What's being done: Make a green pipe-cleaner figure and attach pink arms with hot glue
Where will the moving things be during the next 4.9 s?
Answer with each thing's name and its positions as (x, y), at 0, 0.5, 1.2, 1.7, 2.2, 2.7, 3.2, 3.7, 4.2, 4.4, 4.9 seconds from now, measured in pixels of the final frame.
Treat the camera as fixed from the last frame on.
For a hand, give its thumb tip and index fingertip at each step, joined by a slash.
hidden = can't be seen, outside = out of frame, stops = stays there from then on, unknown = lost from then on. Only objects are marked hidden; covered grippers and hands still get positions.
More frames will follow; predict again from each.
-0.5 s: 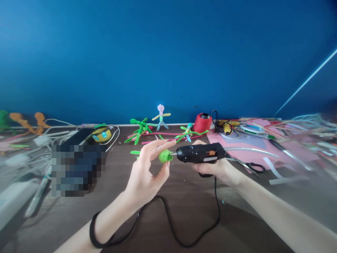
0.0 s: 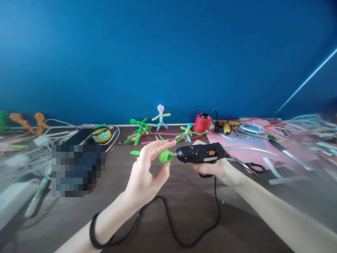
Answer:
black hot glue gun: (200, 153) (200, 153) (199, 153) (196, 144) (187, 157) (187, 158) (188, 154) stops
green pipe-cleaner figure with coiled head and loose strands: (163, 157) (163, 157) (162, 156) (156, 152) (160, 156) (164, 158) (174, 168) stops
left hand: (164, 163)/(173, 145) (164, 163)/(174, 145) (163, 161)/(172, 144) (162, 156)/(158, 146) (167, 157)/(161, 156) (170, 161)/(168, 156) (180, 171)/(179, 165) (181, 173)/(179, 168) stops
right hand: (194, 167)/(196, 159) (195, 168)/(195, 159) (193, 168)/(193, 160) (191, 148)/(190, 154) (185, 153)/(193, 169) (190, 154)/(198, 164) (189, 172)/(190, 168) (191, 169)/(190, 168) (189, 169)/(188, 168) stops

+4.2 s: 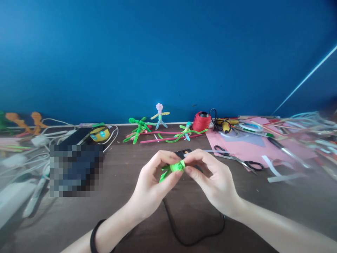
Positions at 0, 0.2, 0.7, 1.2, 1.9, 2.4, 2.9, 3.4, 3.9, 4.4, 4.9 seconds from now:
green pipe-cleaner figure with coiled head and loose strands: (172, 168) (172, 168) (172, 168) (171, 167) (171, 167) (170, 167) (171, 167) (169, 186) (168, 187) (167, 184) (165, 187)
left hand: (179, 172)/(176, 167) (179, 172)/(177, 168) (179, 171)/(176, 167) (179, 170)/(176, 167) (178, 170)/(180, 165) (179, 169)/(178, 163) (179, 169)/(177, 165) (182, 166)/(179, 165) (181, 166)/(179, 167) (180, 165)/(177, 166) (178, 165)/(176, 166)
right hand: (187, 168)/(186, 166) (186, 169)/(185, 166) (187, 168)/(184, 166) (187, 167)/(183, 167) (187, 168)/(186, 172) (186, 167)/(186, 171) (185, 166)/(187, 170) (188, 168)/(189, 171) (188, 169)/(188, 172) (187, 168)/(187, 173) (187, 172)/(186, 176)

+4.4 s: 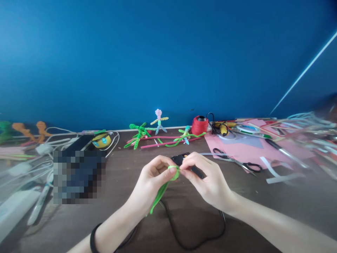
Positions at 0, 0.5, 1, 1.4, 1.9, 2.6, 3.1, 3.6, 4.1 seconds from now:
green pipe-cleaner figure with coiled head and loose strands: (165, 186) (164, 188) (164, 188) (165, 188) (166, 187) (172, 176) stops
left hand: (177, 168)/(174, 169) (175, 168)/(173, 169) (176, 170)/(175, 170) (176, 170)/(174, 170) (177, 176)/(176, 173) (179, 182)/(177, 175) (180, 182)/(175, 175) (180, 181)/(175, 176) (180, 183)/(176, 179)
right hand: (183, 170)/(183, 175) (183, 174)/(182, 178) (183, 178)/(182, 183) (184, 179)/(183, 184) (186, 180)/(184, 184) (185, 181)/(185, 180) (186, 181)/(184, 180) (187, 180)/(185, 184) (187, 182)/(185, 183)

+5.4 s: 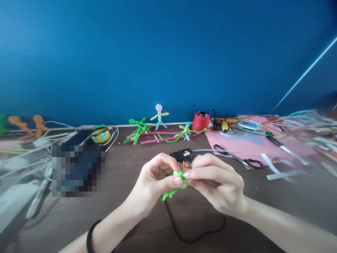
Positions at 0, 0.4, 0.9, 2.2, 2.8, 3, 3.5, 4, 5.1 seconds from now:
green pipe-cleaner figure with coiled head and loose strands: (177, 183) (179, 182) (177, 183) (161, 188) (158, 183) (159, 185) (161, 183) (165, 180) (159, 184)
left hand: (183, 179)/(178, 174) (183, 180)/(178, 174) (184, 180)/(178, 174) (177, 170)/(180, 152) (171, 162)/(177, 167) (175, 169)/(180, 175) (177, 168)/(183, 179) (173, 166)/(180, 180) (175, 168)/(174, 185)
right hand: (192, 180)/(186, 180) (189, 182)/(192, 176) (191, 181)/(190, 179) (183, 163)/(179, 156) (182, 179)/(175, 167) (181, 181)/(175, 170) (178, 177)/(176, 171) (176, 173)/(179, 169) (178, 174)/(172, 174)

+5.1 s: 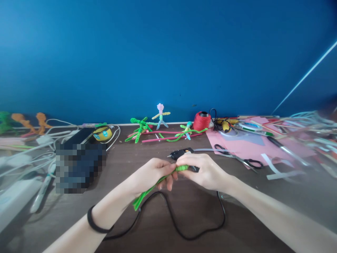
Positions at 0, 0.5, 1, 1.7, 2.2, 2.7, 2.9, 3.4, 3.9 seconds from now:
black hot glue gun: (185, 153) (185, 153) (184, 153) (197, 146) stops
green pipe-cleaner figure with coiled head and loose strands: (162, 180) (164, 174) (164, 170) (163, 174) (168, 169) (165, 168) (163, 167) (153, 164) (153, 163)
left hand: (178, 165)/(177, 181) (174, 160)/(178, 164) (165, 156)/(167, 156) (167, 160)/(163, 164) (168, 160)/(172, 156) (170, 164)/(173, 158) (167, 161)/(169, 161) (152, 152)/(154, 154) (151, 153)/(153, 154)
right hand: (180, 171)/(175, 171) (182, 161)/(178, 143) (182, 165)/(175, 165) (187, 157)/(182, 157) (173, 169)/(175, 174) (174, 168)/(175, 170) (170, 170)/(171, 172) (173, 153)/(167, 155) (161, 139)/(161, 137)

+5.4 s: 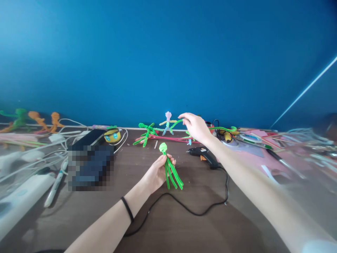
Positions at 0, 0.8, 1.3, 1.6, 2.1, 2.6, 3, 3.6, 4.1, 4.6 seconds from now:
green pipe-cleaner figure with coiled head and loose strands: (168, 167) (169, 173) (171, 174) (172, 175) (174, 175) (175, 174) (176, 175) (177, 175) (181, 175) (181, 177)
long green pipe cleaner: (206, 128) (203, 154) (205, 152) (206, 153) (190, 164) (198, 163) (222, 178) (224, 178) (227, 181) (227, 181)
left hand: (167, 156)/(169, 157) (176, 163)/(176, 164) (178, 165)/(179, 165) (182, 169)/(183, 168) (184, 166)/(184, 167) (186, 165)/(183, 167) (188, 166)/(184, 168) (189, 166)/(184, 168) (186, 163)/(185, 167) (187, 163)/(186, 168)
right hand: (185, 120)/(178, 120) (192, 154)/(186, 154) (193, 153)/(188, 154) (194, 154)/(188, 154) (189, 168)/(184, 164) (191, 163)/(189, 166) (196, 171)/(189, 171) (191, 168)/(189, 167) (189, 166)/(190, 170) (189, 167)/(193, 172)

